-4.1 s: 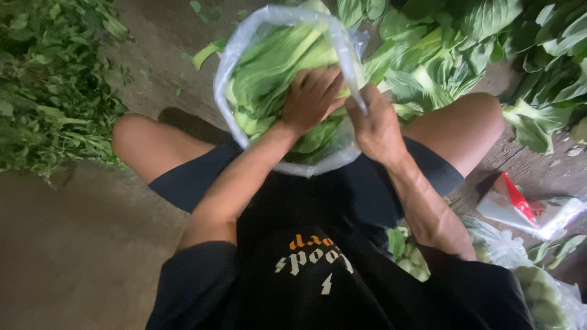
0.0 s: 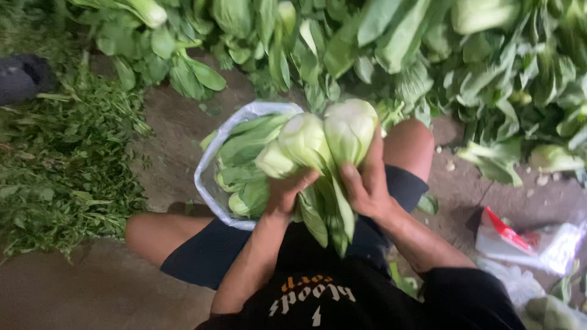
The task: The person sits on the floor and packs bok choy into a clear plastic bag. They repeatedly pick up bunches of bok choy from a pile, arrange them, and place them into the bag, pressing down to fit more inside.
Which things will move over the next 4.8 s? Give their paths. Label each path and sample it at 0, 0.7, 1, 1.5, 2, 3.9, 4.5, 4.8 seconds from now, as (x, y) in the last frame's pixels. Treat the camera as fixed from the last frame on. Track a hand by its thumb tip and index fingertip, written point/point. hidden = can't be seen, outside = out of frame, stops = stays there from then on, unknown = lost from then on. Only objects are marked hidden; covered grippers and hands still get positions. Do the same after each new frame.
clear plastic bag: (246, 167) (246, 167) (246, 167) (246, 167) (246, 167) (233, 147) (237, 146) (232, 150)
bunch of bok choy: (319, 160) (272, 183) (251, 170) (276, 160) (281, 165) (236, 149) (230, 156) (224, 161)
left hand: (316, 177)/(306, 142) (261, 185)/(252, 153) (248, 174)/(235, 144) (285, 189)/(273, 164) (279, 179)/(275, 146) unknown
right hand: (347, 166)/(372, 117) (472, 26)/outside unknown

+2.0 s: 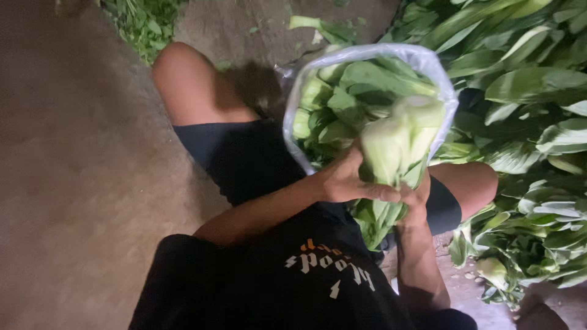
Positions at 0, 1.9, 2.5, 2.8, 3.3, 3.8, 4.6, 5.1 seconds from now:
clear plastic bag: (367, 105) (362, 96) (361, 96) (358, 98) (364, 108) (363, 109) (371, 137) (358, 148)
bunch of bok choy: (394, 160) (358, 97) (350, 102) (345, 104) (356, 114) (350, 117) (363, 135) (359, 142)
right hand: (400, 190)/(408, 148) (318, 104)/(328, 70) (315, 127)/(313, 101) (307, 144)/(306, 114) (326, 107)/(337, 74) (349, 83)/(357, 52) (419, 173)/(428, 177) (403, 201)/(409, 203)

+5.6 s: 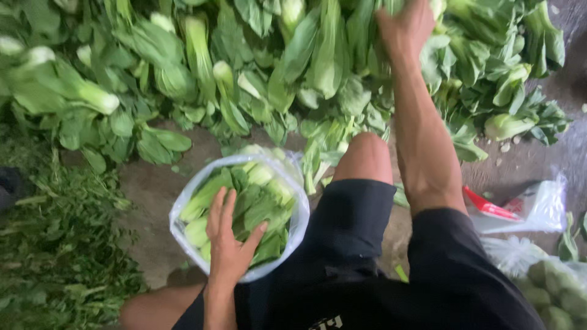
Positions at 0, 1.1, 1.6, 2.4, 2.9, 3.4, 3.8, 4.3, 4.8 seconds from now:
clear plastic bag: (240, 215) (232, 202) stops
bunch of bok choy: hidden (280, 214) (351, 172) (296, 224) (257, 277) (245, 226) (239, 228) (250, 244) (188, 291)
left hand: (267, 223)/(235, 189) (312, 229)/(290, 184) (352, 210)/(332, 165) (298, 256)/(296, 200) (193, 300)/(179, 240) (239, 245)/(230, 200) (242, 251)/(235, 203) (229, 262)/(215, 216) outside/(207, 285)
right hand: (382, 10)/outside (468, 106)/(535, 62) (372, 187)/(382, 109) (331, 209)/(302, 168) (419, 40)/outside (463, 87)/(504, 48) (333, 169)/(364, 115) (261, 238)/(301, 173) (207, 304)/(226, 218)

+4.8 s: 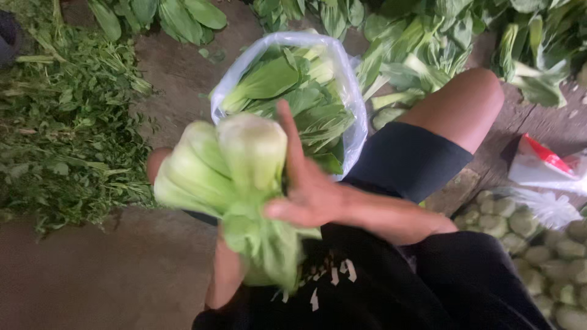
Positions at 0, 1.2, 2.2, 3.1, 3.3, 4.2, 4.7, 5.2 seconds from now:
clear plastic bag: (292, 101) (300, 106) (299, 111) (301, 113) (303, 111) (292, 102) (285, 78) (279, 102)
bunch of bok choy: (240, 188) (310, 109) (280, 109) (274, 105) (277, 106) (293, 102) (283, 90) (289, 103)
left hand: (254, 252)/(252, 186) (319, 94)/(310, 48) (343, 91)/(325, 69) (346, 129)/(348, 104) (348, 147)/(340, 114) (203, 132)/(192, 126) (210, 70)/(207, 60) (237, 144)/(204, 125)
right hand: (275, 205)/(295, 114) (350, 42)/(348, 41) (351, 63)/(351, 65) (363, 138)/(373, 137) (368, 135)/(377, 133) (377, 34)/(385, 25) (247, 93)/(239, 62) (270, 122)/(251, 81)

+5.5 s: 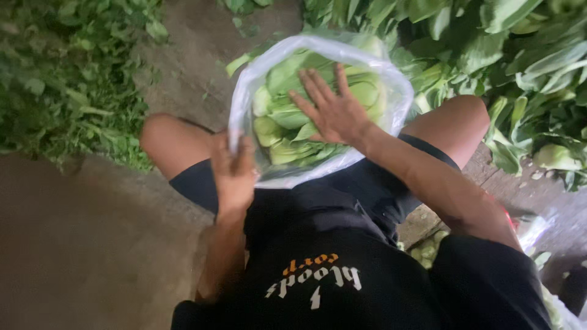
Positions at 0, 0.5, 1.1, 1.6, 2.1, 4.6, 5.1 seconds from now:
bunch of bok choy: (316, 110) (332, 107) stops
bunch of bok choy: hidden hidden outside (391, 108) (439, 114) (294, 164) (338, 115)
left hand: (247, 140)/(242, 134) (233, 135)/(238, 124) (326, 115)/(318, 89) (415, 118)/(402, 93) (461, 137)/(446, 98) (300, 178)/(292, 167) (357, 133)/(343, 105)
right hand: (308, 142)/(291, 89) (403, 82)/(412, 78) outside (532, 28)/outside (474, 122)/(477, 88) outside unknown

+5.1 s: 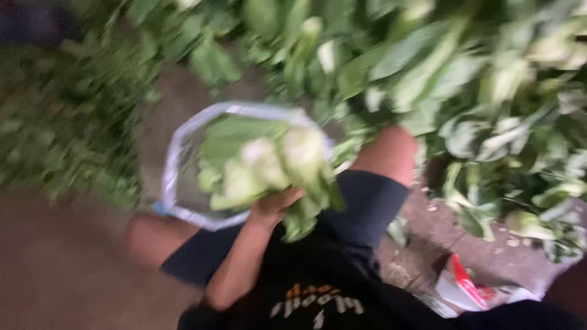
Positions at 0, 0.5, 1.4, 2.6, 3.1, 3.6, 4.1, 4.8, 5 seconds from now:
clear plastic bag: (240, 165) (240, 165) (233, 150) (238, 137) (226, 146) (238, 151) (232, 163) (232, 177) (236, 183)
bunch of bok choy: (280, 174) (274, 173) (311, 142) (237, 148) (230, 147) (236, 150) (231, 163) (240, 171) (245, 178)
left hand: (294, 191)/(287, 165) (289, 193)/(299, 180) (224, 168)/(177, 147) (183, 108)/(178, 99) (184, 195)/(177, 187) (195, 199)/(191, 192) (211, 199)/(200, 164) (236, 224)/(232, 159) (252, 227)/(249, 185)

